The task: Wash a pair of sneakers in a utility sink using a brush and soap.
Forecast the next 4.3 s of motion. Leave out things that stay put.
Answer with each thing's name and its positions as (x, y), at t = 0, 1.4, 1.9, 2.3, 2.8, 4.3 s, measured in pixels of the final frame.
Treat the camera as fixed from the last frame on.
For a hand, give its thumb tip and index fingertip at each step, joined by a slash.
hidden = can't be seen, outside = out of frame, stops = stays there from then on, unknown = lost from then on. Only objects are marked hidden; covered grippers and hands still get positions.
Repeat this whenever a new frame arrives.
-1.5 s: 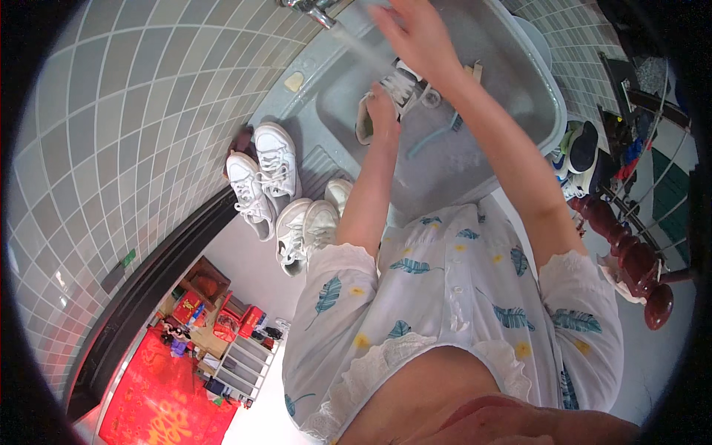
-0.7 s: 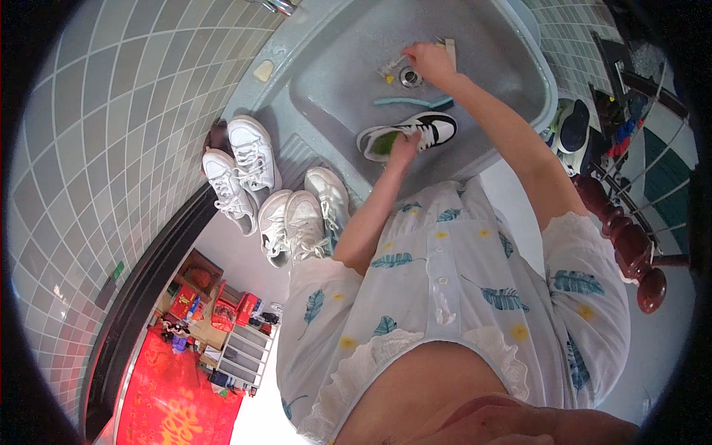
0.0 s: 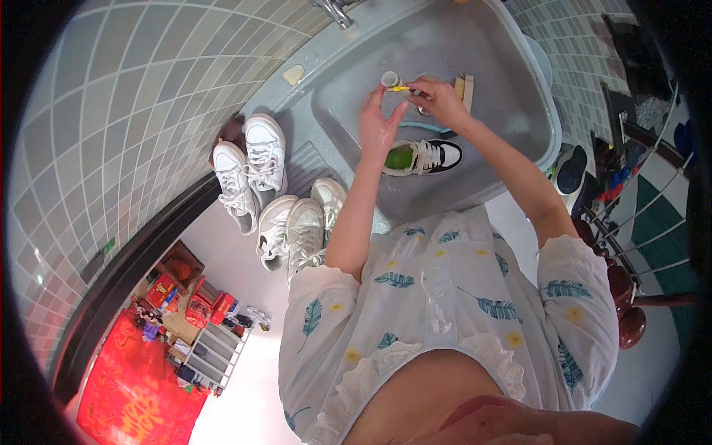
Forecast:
black and white sneaker: (422, 157) (422, 157) (422, 157) (422, 157) (421, 161) (408, 95)
faucet extension tube with yellow clamp: (400, 86) (362, 41) (362, 41) (362, 46) (367, 51) (367, 51)
left hand: (399, 101)/(387, 85) (379, 51)/(372, 51) (375, 47)/(363, 57) (345, 57)/(328, 56) (365, 9)/outside outside
right hand: (413, 98)/(408, 86) (381, 77)/(384, 57) (368, 66)/(370, 59) (377, 61)/(374, 48) (450, 144)/(450, 141) (406, 93)/(398, 84)

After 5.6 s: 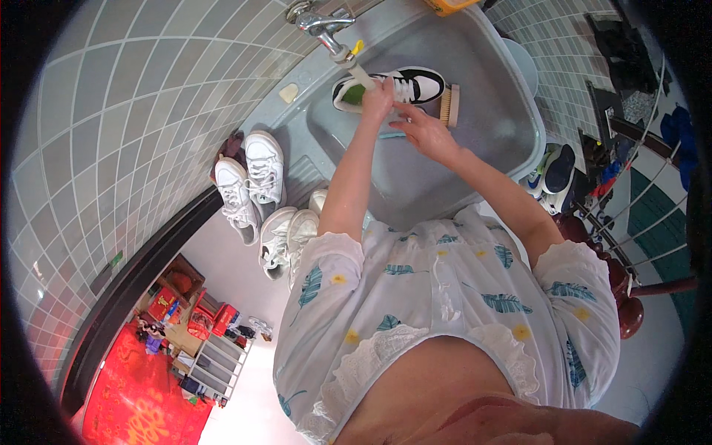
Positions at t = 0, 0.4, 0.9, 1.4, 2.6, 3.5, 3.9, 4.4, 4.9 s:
black and white sneaker: (389, 90) (399, 109) (394, 111) (373, 115) (389, 115) (402, 109) (395, 113) (400, 139) (448, 154)
left hand: (390, 78)/(385, 86) (395, 89)/(386, 98) (362, 96)/(380, 90) (340, 118)/(354, 113) (360, 95)/(372, 98) (416, 112)/(397, 111) (390, 102)/(372, 103) (350, 111)/(359, 108) (396, 146)/(400, 134)
right hand: (412, 132)/(397, 126) (447, 156)/(435, 149) (460, 158)/(450, 151) (460, 155)/(449, 149) (454, 148)/(447, 134) (431, 142)/(432, 124) (425, 139)/(427, 121) (426, 144)/(425, 129) (451, 182)/(460, 135)

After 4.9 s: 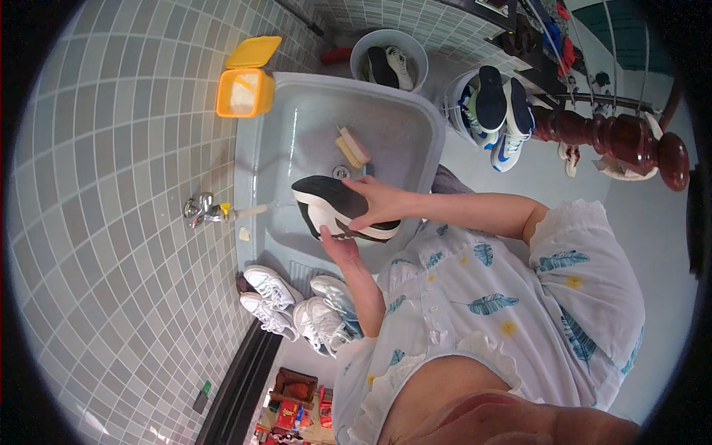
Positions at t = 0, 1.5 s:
black and white sneaker: (343, 208) (369, 76)
left hand: (320, 225)/(324, 209) (358, 257)/(356, 254)
right hand: (354, 229)/(349, 180) (363, 60)/(351, 56)

